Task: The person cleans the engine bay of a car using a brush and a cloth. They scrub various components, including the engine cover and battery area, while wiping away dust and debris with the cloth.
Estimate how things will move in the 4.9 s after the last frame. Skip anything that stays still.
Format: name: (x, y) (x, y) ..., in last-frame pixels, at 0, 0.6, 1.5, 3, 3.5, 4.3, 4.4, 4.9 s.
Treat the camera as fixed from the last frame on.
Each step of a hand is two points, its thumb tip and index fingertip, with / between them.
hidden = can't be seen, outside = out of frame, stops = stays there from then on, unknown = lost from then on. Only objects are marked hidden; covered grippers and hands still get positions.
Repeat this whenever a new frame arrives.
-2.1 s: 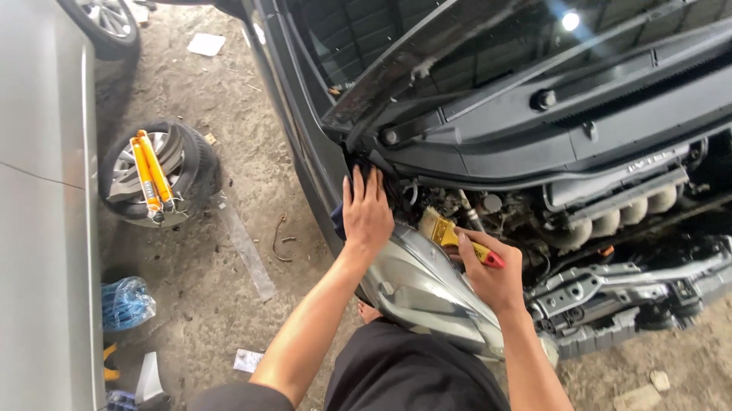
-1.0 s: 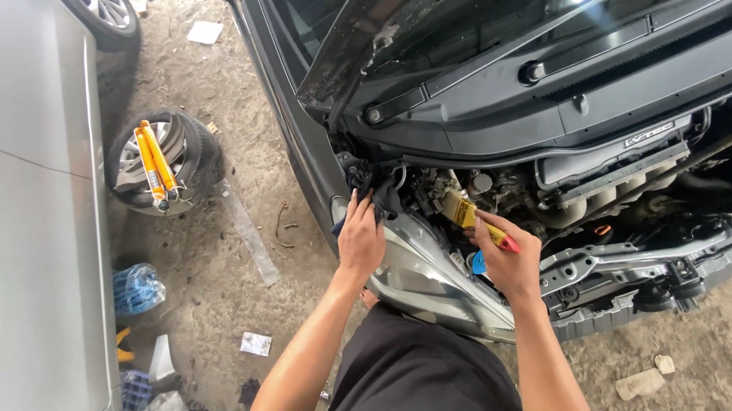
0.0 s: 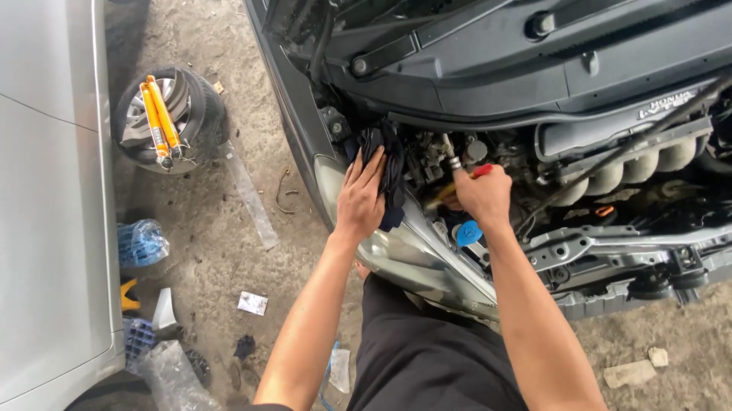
yellow paintbrush with red tip: (455, 188) (467, 192) (517, 257) (512, 190) (525, 205) (567, 246) (579, 248) (617, 255)
dark navy and black cloth: (384, 174) (420, 206) (430, 223) (452, 213) (465, 193) (485, 238) (490, 239) (460, 199)
left hand: (377, 188)/(387, 155) (421, 209)/(424, 191) (453, 212)/(447, 211) (445, 234)/(449, 206) (446, 187)/(448, 172) (492, 214)/(491, 219) (502, 215)/(498, 220) (464, 173)/(467, 182)
right hand: (453, 179)/(453, 195) (465, 190)/(467, 186) (522, 261)/(514, 251) (515, 202)/(510, 190) (538, 215)/(529, 212) (562, 252)/(558, 240) (582, 254)/(580, 243) (628, 269)/(623, 254)

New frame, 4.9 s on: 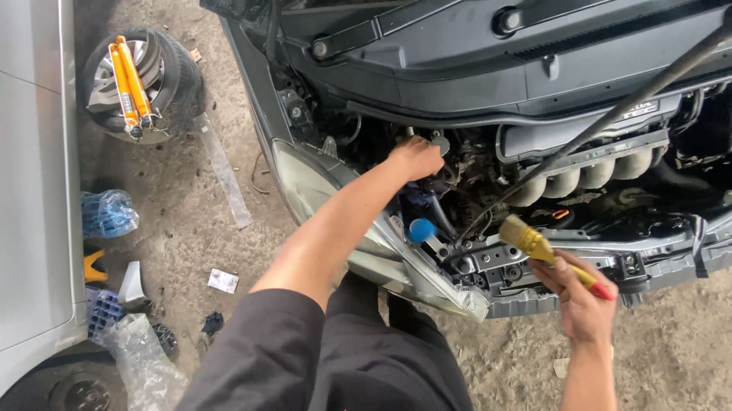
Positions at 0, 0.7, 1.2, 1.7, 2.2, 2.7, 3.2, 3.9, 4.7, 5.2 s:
yellow paintbrush with red tip: (551, 255) (541, 293) (539, 299) (626, 268) (641, 156) (640, 147) (634, 143) (539, 155) outside (722, 122)
dark navy and black cloth: (419, 188) (414, 190) (431, 180) (423, 211) (540, 241) (527, 174) (528, 178) (503, 196) (579, 195) (558, 137)
left hand: (423, 163)/(427, 172) (420, 164)/(419, 170) (443, 209)/(441, 214) (408, 216)/(399, 203) (525, 239)/(519, 216) (528, 208)/(528, 183) (545, 203)/(534, 184) (546, 208)/(541, 198) (564, 186)/(544, 176) (591, 156)/(577, 138)
right hand: (558, 268)/(557, 254) (545, 300)/(545, 291) (547, 304)/(546, 298) (633, 269)/(629, 264) (618, 161)/(623, 149) (623, 158)/(625, 147) (629, 154)/(632, 143) (541, 163)/(540, 154) outside (708, 130)/(717, 117)

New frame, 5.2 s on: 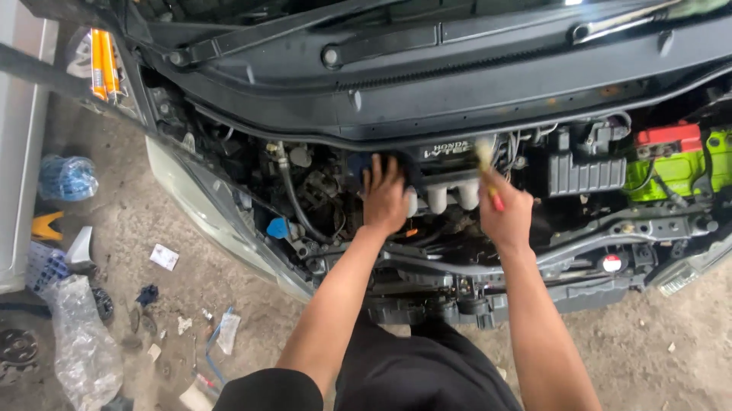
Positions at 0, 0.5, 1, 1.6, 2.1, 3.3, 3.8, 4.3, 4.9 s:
yellow paintbrush with red tip: (489, 178) (531, 210) (516, 228) (519, 223) (517, 222) (520, 225) (384, 204) (400, 208) (558, 230)
dark navy and black cloth: (382, 171) (408, 170) (416, 168) (445, 167) (400, 180) (452, 169) (348, 245) (359, 218) (465, 195)
left hand: (406, 192)/(401, 175) (427, 200)/(436, 166) (420, 189)/(434, 164) (440, 178)/(476, 156) (428, 179)/(430, 167) (462, 185)/(482, 158) (323, 241)/(320, 222) (343, 216)/(337, 202) (481, 217)/(489, 193)
right hand: (481, 183)/(485, 173) (523, 215)/(524, 206) (516, 230)/(516, 220) (524, 225)/(521, 217) (520, 224)/(518, 215) (523, 223)/(521, 216) (387, 207)/(387, 198) (404, 215)/(402, 207) (557, 232)/(560, 227)

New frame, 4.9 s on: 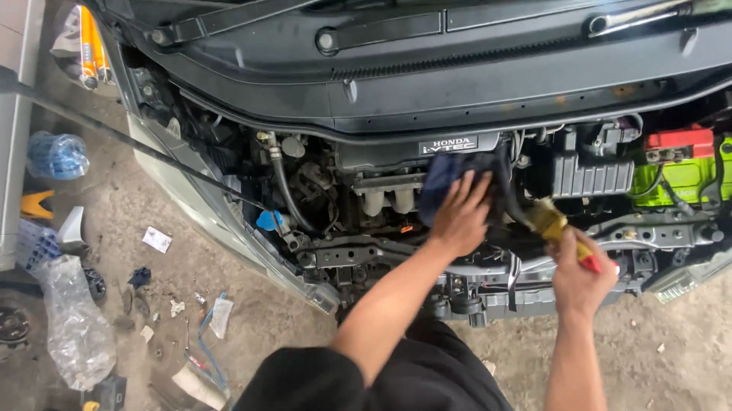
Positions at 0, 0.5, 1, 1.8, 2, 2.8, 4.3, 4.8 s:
yellow paintbrush with red tip: (563, 234) (541, 244) (532, 245) (536, 248) (541, 265) (629, 203) (625, 160) (642, 169)
dark navy and black cloth: (467, 192) (386, 194) (444, 182) (458, 180) (459, 183) (462, 182) (459, 179) (466, 180)
left hand: (483, 216)/(493, 191) (397, 221)/(387, 193) (451, 211)/(454, 179) (468, 219)/(476, 181) (469, 218)/(475, 181) (483, 213)/(475, 184) (494, 200)/(472, 179) (500, 198)/(477, 179)
right hand: (562, 237)/(566, 231) (545, 244)/(543, 241) (533, 242)/(533, 235) (540, 244)/(538, 239) (550, 264)/(548, 259) (621, 200)/(625, 190) (635, 174)/(624, 160) (647, 186)/(633, 170)

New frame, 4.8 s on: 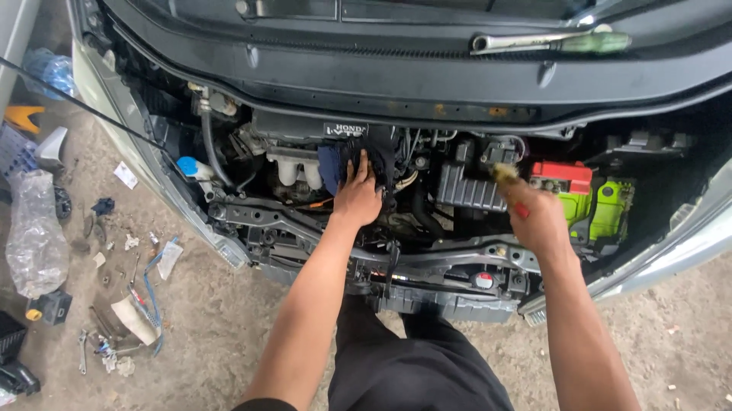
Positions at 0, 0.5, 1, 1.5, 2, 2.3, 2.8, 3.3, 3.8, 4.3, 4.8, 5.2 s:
yellow paintbrush with red tip: (510, 188) (517, 186) (503, 184) (511, 213) (451, 223) (465, 180) (451, 148) (421, 191) (467, 224) (496, 228) (477, 206) (496, 224)
dark navy and black cloth: (356, 164) (355, 165) (354, 162) (419, 200) (396, 206) (386, 212) (393, 220) (387, 217) (386, 224) (405, 221) (415, 208) (436, 178)
left hand: (381, 187)/(370, 167) (382, 187)/(371, 169) (381, 188)/(370, 168) (405, 212)/(408, 183) (387, 209)/(390, 191) (374, 216)/(381, 202) (379, 222)/(394, 217) (372, 228)/(386, 223) (371, 225)/(378, 215) (393, 223)/(404, 214) (403, 210)/(403, 199) (449, 195)/(443, 166)
right hand: (511, 205)/(502, 188) (511, 195)/(508, 179) (493, 199)/(492, 185) (491, 223)/(492, 210) (441, 232)/(441, 222) (452, 185)/(451, 182) (443, 148)/(443, 153) (412, 213)/(419, 200) (458, 239)/(451, 236) (499, 245)/(486, 240) (469, 222)/(463, 210) (490, 235)/(485, 223)

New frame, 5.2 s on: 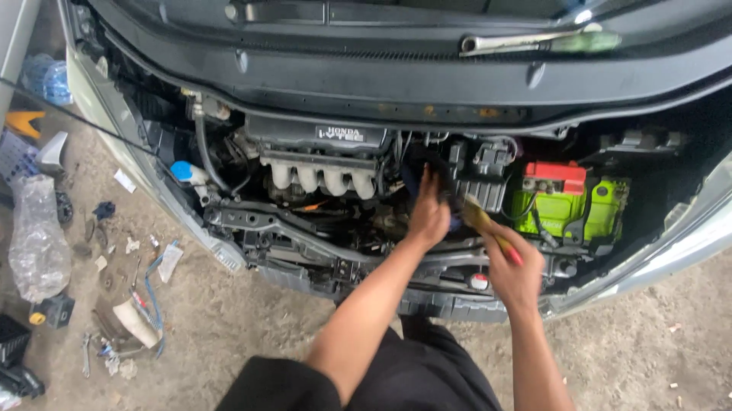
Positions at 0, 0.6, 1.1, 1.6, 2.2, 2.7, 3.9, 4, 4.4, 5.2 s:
yellow paintbrush with red tip: (489, 228) (516, 251) (518, 259) (530, 267) (541, 275) (548, 268) (534, 258) (532, 255) (533, 263) (368, 90)
dark navy and black cloth: (430, 183) (445, 171) (449, 176) (449, 197) (444, 195) (464, 187) (444, 171) (446, 171) (447, 175) (316, 150)
left hand: (443, 200)/(437, 170) (456, 187)/(453, 156) (469, 189)/(466, 173) (467, 234)/(488, 208) (420, 228)/(437, 221) (470, 210)/(495, 189) (471, 195)/(472, 168) (477, 191)/(472, 167) (476, 191)/(473, 169) (351, 157)/(341, 138)
right hand: (484, 239)/(479, 227) (513, 258)/(510, 247) (515, 266)/(512, 256) (526, 274)/(525, 260) (541, 279)/(539, 268) (547, 273)/(546, 262) (535, 264)/(532, 254) (533, 261)/(528, 250) (533, 272)/(531, 260) (373, 90)/(374, 82)

